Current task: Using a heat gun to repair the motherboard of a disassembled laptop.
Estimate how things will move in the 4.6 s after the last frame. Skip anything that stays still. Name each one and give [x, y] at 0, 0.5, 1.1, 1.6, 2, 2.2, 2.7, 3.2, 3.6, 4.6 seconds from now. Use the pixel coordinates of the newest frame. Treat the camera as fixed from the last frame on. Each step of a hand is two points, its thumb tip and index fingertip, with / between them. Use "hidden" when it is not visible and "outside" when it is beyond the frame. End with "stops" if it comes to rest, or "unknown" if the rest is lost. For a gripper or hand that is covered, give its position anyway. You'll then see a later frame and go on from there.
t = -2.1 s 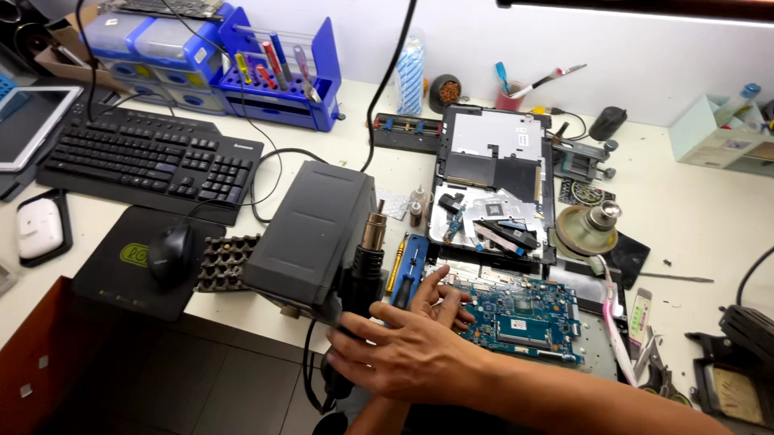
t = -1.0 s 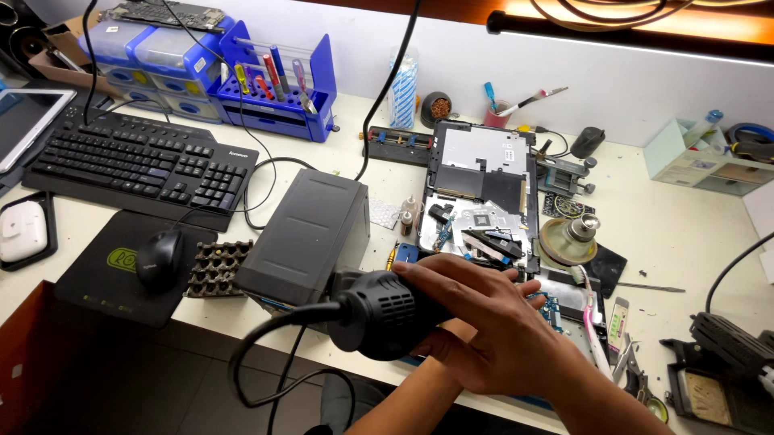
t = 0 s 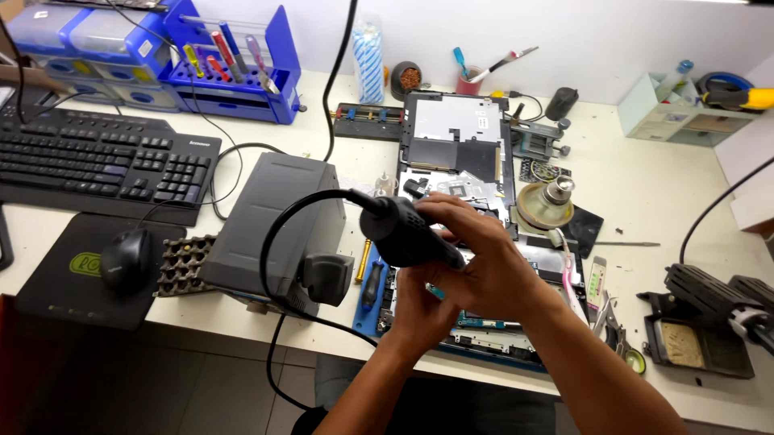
black corded heat gun: [414, 239] [367, 264] [363, 265] [360, 273] [350, 271] [350, 297] [369, 307] [377, 307] [380, 316] [357, 319]
left hand: [471, 277]/[465, 263] [419, 255]/[406, 238] [411, 250]/[404, 250] [410, 259]/[403, 257] [404, 260]/[400, 258] [402, 268]/[397, 264] [417, 277]/[418, 265] [429, 293]/[428, 268] [424, 296]/[418, 275] [411, 286]/[412, 291]
right hand: [412, 266]/[409, 215] [452, 267]/[447, 227] [506, 308]/[508, 280] [494, 307]/[495, 279] [487, 308]/[487, 280] [481, 307]/[482, 278] [479, 305]/[478, 276] [479, 298]/[479, 268] [487, 295]/[486, 267] [479, 308]/[481, 271]

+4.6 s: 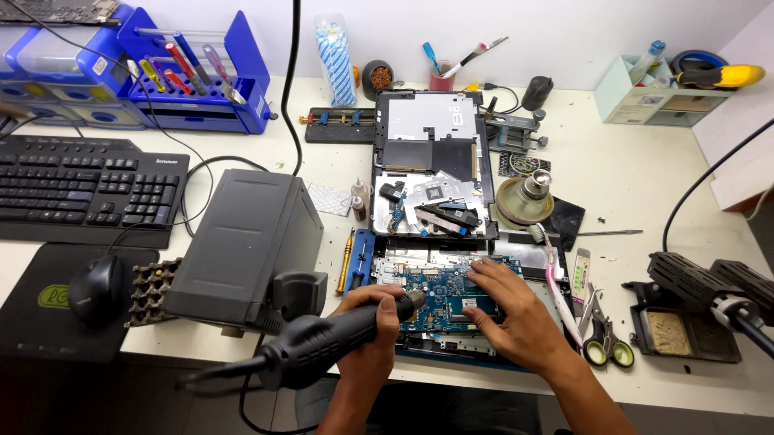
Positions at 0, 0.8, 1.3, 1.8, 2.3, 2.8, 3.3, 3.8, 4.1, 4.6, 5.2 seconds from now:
black corded heat gun: [336, 337] [367, 321] [368, 315] [381, 319] [378, 325] [383, 317] [387, 310] [398, 300] [405, 293] [414, 289] [430, 283]
left hand: [390, 298]/[392, 303] [413, 292]/[412, 293] [418, 290]/[416, 290] [429, 290]/[426, 287] [424, 294]/[421, 292] [433, 291]/[430, 290] [438, 296]/[434, 297] [445, 279]/[443, 278] [454, 274]/[452, 270] [461, 268]/[458, 261] [475, 264]/[471, 259]
right hand: [465, 311]/[465, 273] [446, 340]/[457, 268] [451, 339]/[463, 267] [455, 339]/[470, 264] [455, 335]/[470, 262] [459, 336]/[475, 261] [458, 338]/[476, 263] [470, 340]/[491, 262] [472, 338]/[494, 262] [474, 335]/[501, 260] [484, 335]/[514, 253]

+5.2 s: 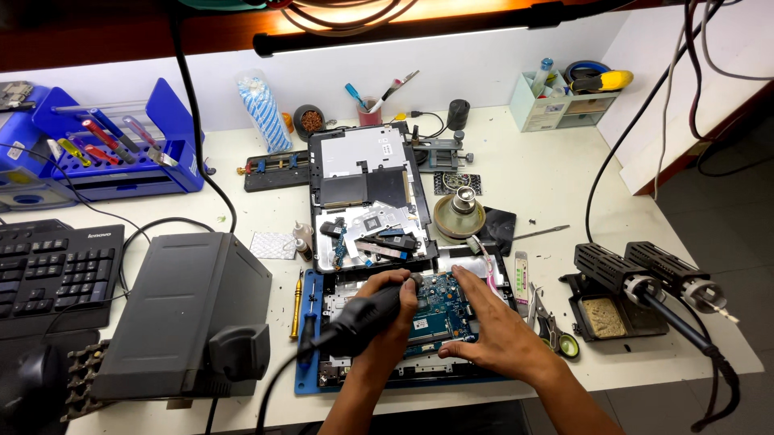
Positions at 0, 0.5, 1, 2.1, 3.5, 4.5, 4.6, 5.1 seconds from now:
black corded heat gun: [373, 312] [379, 304] [396, 307] [403, 303] [389, 323] [405, 331] stops
left hand: [412, 286]/[409, 281] [422, 287]/[420, 283] [435, 282]/[432, 277] [445, 282]/[440, 275] [438, 308]/[440, 309] [450, 313]/[451, 313] [450, 315]/[451, 316] [457, 318]/[454, 317]
right hand: [438, 351]/[454, 266] [438, 346]/[454, 265] [440, 343]/[457, 263] [467, 323]/[476, 253] [524, 281]/[459, 253] stops

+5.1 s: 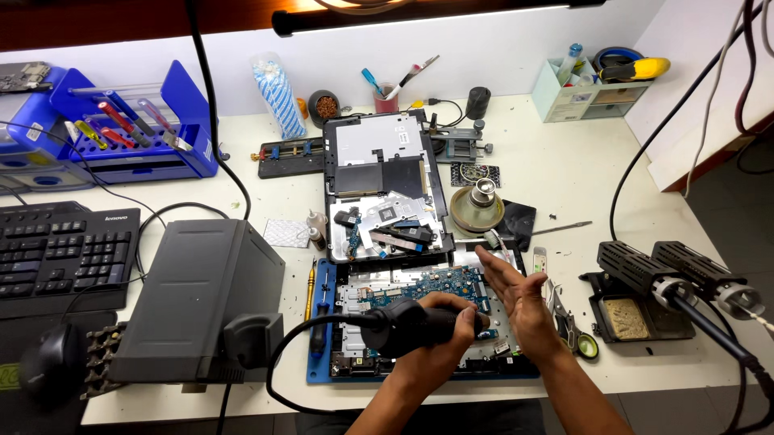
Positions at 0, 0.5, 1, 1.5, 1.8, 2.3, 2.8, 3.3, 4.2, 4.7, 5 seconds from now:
right hand: [545, 276]/[480, 250] [542, 276]/[479, 251] [546, 276]/[482, 250] [541, 280]/[480, 254] [539, 280]/[479, 255] [533, 281]/[477, 256] [534, 277]/[476, 251] [532, 270]/[484, 244] [530, 280]/[477, 258] stops

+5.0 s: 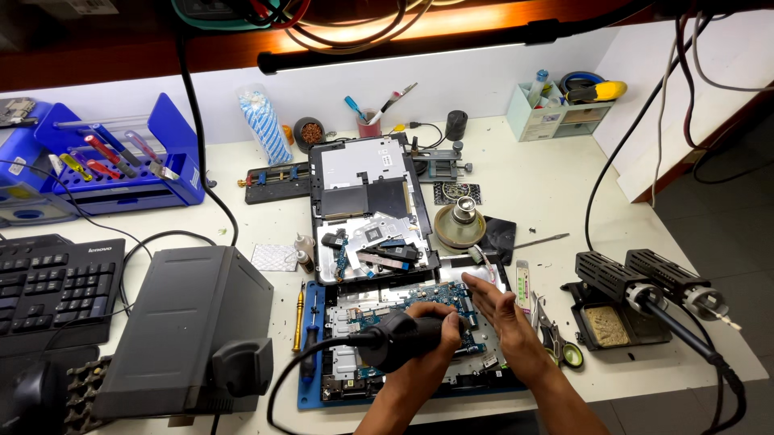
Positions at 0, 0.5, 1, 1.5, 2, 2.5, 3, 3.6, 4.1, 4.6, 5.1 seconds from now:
black corded heat gun: [411, 337] [415, 336] [415, 338] [417, 342] [417, 332] [410, 337] [408, 346] [412, 350] [412, 346] [401, 353] [400, 346]
right hand: [510, 294]/[463, 275] [515, 289]/[466, 270] [525, 286]/[468, 265] [522, 284]/[469, 265] [522, 286]/[469, 268] [507, 290]/[461, 272] [504, 292]/[461, 272] [512, 290]/[468, 272] [518, 288]/[470, 269] [516, 291]/[462, 270] [509, 293]/[461, 275]

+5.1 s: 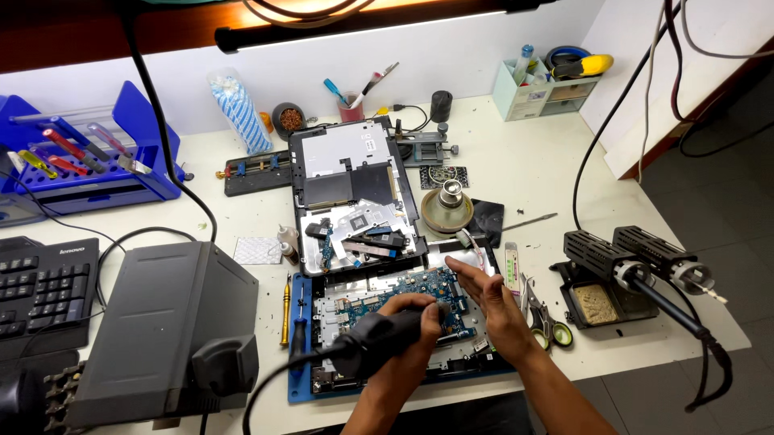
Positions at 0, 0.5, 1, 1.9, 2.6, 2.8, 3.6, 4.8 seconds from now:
black corded heat gun: [387, 335] [366, 341] [381, 335] [398, 318] [330, 349] [337, 338] [359, 261] [295, 270]
left hand: [434, 308]/[432, 306] [414, 313]/[413, 310] [422, 307]/[420, 304] [438, 294]/[434, 286] [378, 317]/[375, 316] [376, 316]/[370, 301] [315, 327]/[322, 296] [292, 338]/[306, 302]
right hand: [496, 277]/[448, 260] [487, 275]/[444, 257] [492, 278]/[448, 261] [503, 268]/[461, 248] [425, 290]/[414, 262] [387, 340]/[370, 302] [359, 298]/[351, 278] [279, 310]/[293, 306]

